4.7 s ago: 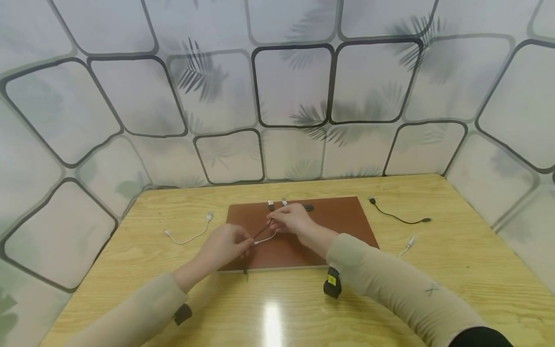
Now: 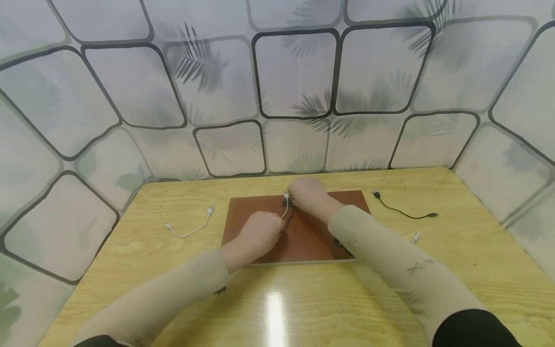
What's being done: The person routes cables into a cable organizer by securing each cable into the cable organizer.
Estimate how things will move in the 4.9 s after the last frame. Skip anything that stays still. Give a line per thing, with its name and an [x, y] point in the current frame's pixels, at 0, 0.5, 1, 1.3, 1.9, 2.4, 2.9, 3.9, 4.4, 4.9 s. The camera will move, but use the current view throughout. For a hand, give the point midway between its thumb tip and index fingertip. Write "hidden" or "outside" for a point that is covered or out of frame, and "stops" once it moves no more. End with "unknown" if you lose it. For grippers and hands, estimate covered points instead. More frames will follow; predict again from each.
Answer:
short black USB cable: [289, 219] [287, 218] [288, 216] [289, 216] [289, 210] [284, 209] [284, 214] [268, 225] stops
left hand: [277, 231] [276, 230] [275, 230] [275, 231] [277, 230] [272, 231] [257, 227] [230, 227] [218, 229] [206, 229]
right hand: [293, 199] [295, 195] [294, 197] [292, 198] [294, 195] [299, 196] [296, 196] [272, 200] [256, 207] [240, 210]

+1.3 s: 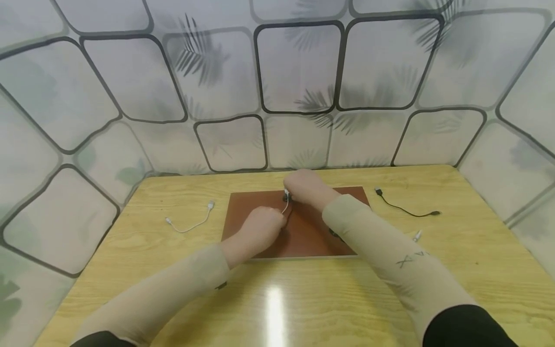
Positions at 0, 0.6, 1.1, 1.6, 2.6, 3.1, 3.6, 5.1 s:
left hand: [276, 227] [277, 227] [272, 227] [257, 223] [230, 223] [218, 224] [206, 224] [187, 232]
right hand: [293, 194] [295, 192] [300, 192] [297, 192] [273, 196] [257, 203] [241, 206] [211, 220]

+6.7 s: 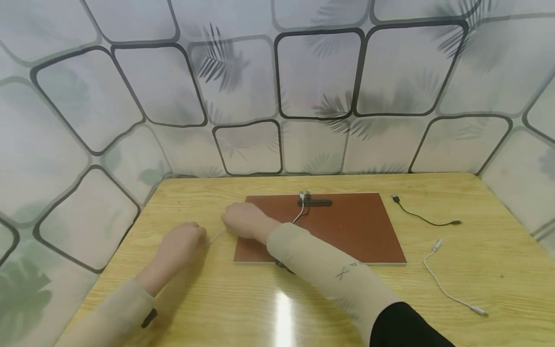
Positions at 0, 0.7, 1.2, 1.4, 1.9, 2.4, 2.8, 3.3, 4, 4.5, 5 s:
short white USB cable: [216, 237] [219, 240] [223, 238] [225, 236] [229, 232] [237, 227] [246, 224] [255, 224] [269, 218] [280, 215] [287, 214]
left hand: [204, 244] [208, 245] [212, 247] [213, 246] [220, 245] [228, 242] [236, 240] [247, 239] [261, 234] [271, 230] [279, 228]
right hand: [232, 223] [237, 218] [240, 215] [239, 213] [242, 211] [249, 205] [256, 201] [268, 201] [283, 196] [293, 192] [300, 191]

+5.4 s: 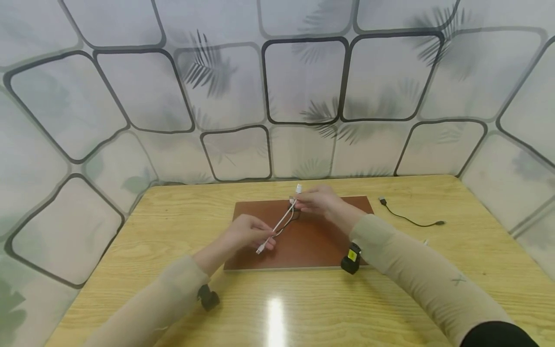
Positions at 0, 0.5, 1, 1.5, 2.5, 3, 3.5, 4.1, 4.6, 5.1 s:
short white USB cable: [283, 219] [289, 219] [293, 220] [294, 224] stops
left hand: [274, 235] [281, 234] [285, 236] [289, 238] [293, 237] [294, 235] [296, 236] [294, 237] [291, 238] [288, 238]
right hand: [296, 196] [303, 197] [306, 199] [306, 203] [306, 203] [306, 203] [304, 204] [305, 205] [308, 206] [304, 205]

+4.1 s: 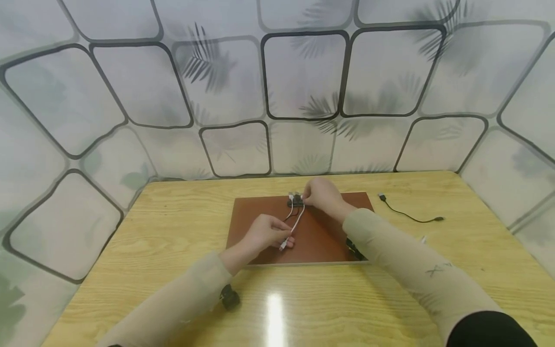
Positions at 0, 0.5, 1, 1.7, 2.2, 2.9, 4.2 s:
left hand: [293, 233] [290, 234] [288, 234] [284, 232] [279, 230] [277, 233] [307, 241]
right hand: [304, 201] [308, 202] [303, 201] [304, 202] [309, 214] [321, 230] [350, 254]

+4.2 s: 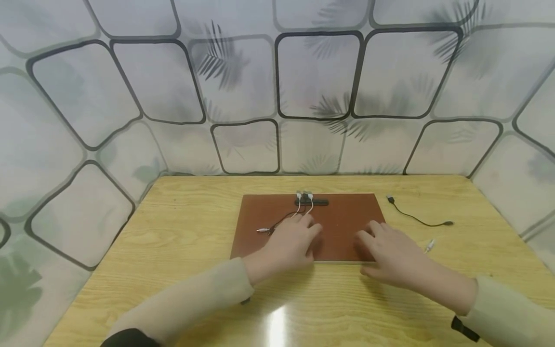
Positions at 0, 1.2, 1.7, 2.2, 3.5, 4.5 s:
short white USB cable: [429, 247] [429, 247] [429, 247] [429, 247] [429, 247] [436, 292]
left hand: [313, 240] [343, 253] [363, 258] [383, 253] [416, 264] [424, 275]
right hand: [356, 255] [387, 277] [400, 280] [416, 284] [451, 303] [449, 303]

